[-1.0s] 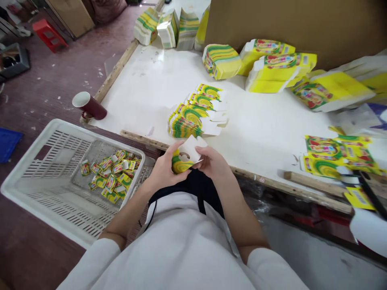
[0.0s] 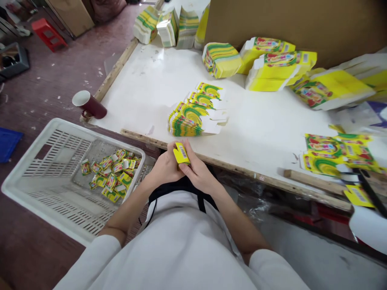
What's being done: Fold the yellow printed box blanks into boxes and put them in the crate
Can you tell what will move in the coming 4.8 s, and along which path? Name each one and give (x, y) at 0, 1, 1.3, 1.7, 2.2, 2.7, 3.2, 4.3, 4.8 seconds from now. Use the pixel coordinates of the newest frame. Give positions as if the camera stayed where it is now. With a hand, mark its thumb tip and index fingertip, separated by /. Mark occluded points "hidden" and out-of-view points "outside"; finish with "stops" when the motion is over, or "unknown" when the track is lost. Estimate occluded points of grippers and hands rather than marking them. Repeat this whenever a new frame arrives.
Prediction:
yellow printed box blank: (181, 154) (183, 151) (178, 147) (180, 148) (181, 149) (112, 148) hidden hidden hidden
yellow printed box blank: hidden hidden hidden hidden hidden (195, 118) (165, 141) (182, 146) (180, 151)
left hand: (185, 167)/(184, 151) (187, 159)/(176, 138) (173, 148)/(163, 140) (174, 146)/(166, 139) (173, 146)/(167, 139) (108, 149)/(100, 144) (164, 144)/(165, 129) (185, 163)/(180, 135) (186, 167)/(175, 137)
right hand: (180, 165)/(178, 143) (190, 153)/(185, 137) (186, 155)/(185, 137) (188, 156)/(184, 145) (186, 157)/(188, 145) (198, 129)/(202, 115) (179, 152)/(182, 138) (187, 153)/(180, 150) (192, 141)/(192, 151)

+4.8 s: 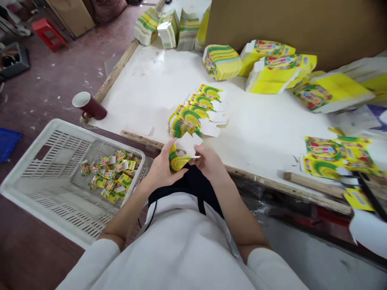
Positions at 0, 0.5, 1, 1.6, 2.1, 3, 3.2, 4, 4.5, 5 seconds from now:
yellow printed box blank: (181, 154) (188, 158) (181, 155) (178, 151) (116, 154) hidden hidden hidden hidden hidden
yellow printed box blank: hidden hidden hidden hidden (193, 119) (170, 147) (168, 149) (178, 156) (184, 157) (177, 159)
left hand: (187, 170)/(176, 139) (184, 171)/(183, 153) (185, 163)/(172, 140) (171, 150)/(160, 142) (108, 151)/(90, 145) (161, 149)/(167, 143) (159, 150)/(163, 141) (183, 166)/(174, 144) (183, 167)/(178, 154) (183, 165)/(173, 145)
right hand: (193, 144)/(193, 153) (183, 155)/(183, 150) (190, 155)/(182, 141) (186, 159)/(184, 152) (197, 130)/(200, 115) (177, 158)/(178, 153) (187, 154)/(183, 153) (187, 149)/(190, 145) (183, 149)/(180, 146) (183, 161)/(175, 149)

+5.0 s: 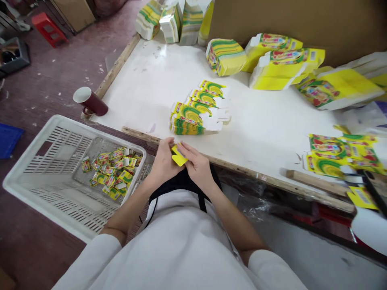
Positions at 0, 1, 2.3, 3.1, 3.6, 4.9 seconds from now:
yellow printed box blank: hidden hidden (174, 149) (190, 155) (188, 151) (177, 149)
left hand: (184, 161)/(174, 141) (165, 146)/(156, 138) (167, 146)/(167, 143) (188, 168)/(186, 141) (186, 164)/(183, 140) (169, 143)/(158, 134)
right hand: (184, 157)/(176, 145) (175, 163)/(179, 139) (181, 151)/(181, 149) (196, 145)/(198, 139) (191, 152)/(189, 145) (186, 159)/(183, 152)

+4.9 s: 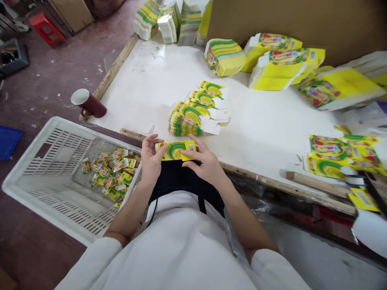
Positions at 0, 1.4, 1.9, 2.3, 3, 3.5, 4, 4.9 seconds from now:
yellow printed box blank: hidden (164, 147) (180, 151) (187, 158) (186, 160) (180, 146) (177, 150) (141, 149)
left hand: (168, 145)/(156, 136) (149, 149)/(161, 138) (184, 173)/(176, 138) (188, 171)/(185, 144) (182, 168)/(184, 153) (177, 153)/(164, 141) (174, 151)/(167, 142) (135, 150)/(129, 144)
right hand: (185, 161)/(182, 153) (172, 158)/(172, 151) (186, 157)/(177, 156) (190, 149)/(189, 144) (184, 156)/(178, 150) (188, 152)/(191, 133) (185, 156)/(186, 148) (179, 145)/(187, 121)

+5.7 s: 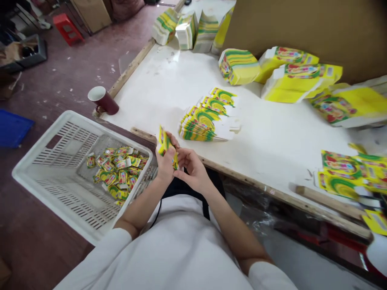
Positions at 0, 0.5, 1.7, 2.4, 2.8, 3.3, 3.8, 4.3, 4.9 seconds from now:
yellow printed box blank: (166, 146) (165, 153) (186, 150) (194, 159) (188, 157) (184, 152) stops
left hand: (171, 148)/(173, 136) (174, 152)/(167, 141) (193, 164)/(181, 141) (190, 170)/(190, 152) (188, 168)/(192, 155) (179, 155)/(170, 145) (181, 151)/(175, 142) stops
right hand: (173, 174)/(178, 153) (172, 170)/(176, 163) (196, 161)/(204, 153) (194, 162)/(191, 155) (183, 168)/(184, 148) (195, 159)/(191, 152) (196, 162)/(190, 155) (191, 164)/(187, 157) (191, 164)/(187, 158)

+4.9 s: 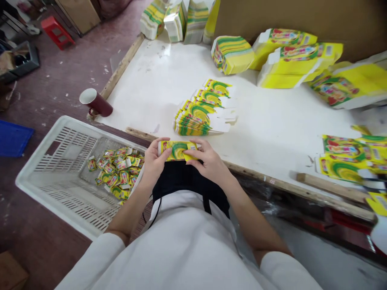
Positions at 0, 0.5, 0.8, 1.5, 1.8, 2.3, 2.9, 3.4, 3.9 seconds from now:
yellow printed box blank: (178, 151) (180, 151) (127, 147) hidden hidden hidden hidden hidden hidden
yellow printed box blank: hidden hidden (201, 114) (160, 145) (162, 148) (183, 149) (186, 156) (191, 153) (180, 153)
left hand: (173, 148)/(169, 140) (172, 151)/(169, 143) (129, 149)/(124, 142) (154, 140)/(171, 135) (144, 148)/(166, 138) (182, 172)/(174, 131) (192, 165)/(182, 140) (185, 162)/(183, 150) (185, 158)/(184, 140)
right hand: (187, 160)/(183, 154) (182, 159)/(187, 143) (196, 131)/(203, 115) (170, 167)/(176, 149) (170, 163)/(173, 151) (191, 154)/(181, 156) (193, 147)/(188, 150) (188, 162)/(181, 145) (182, 159)/(180, 139)

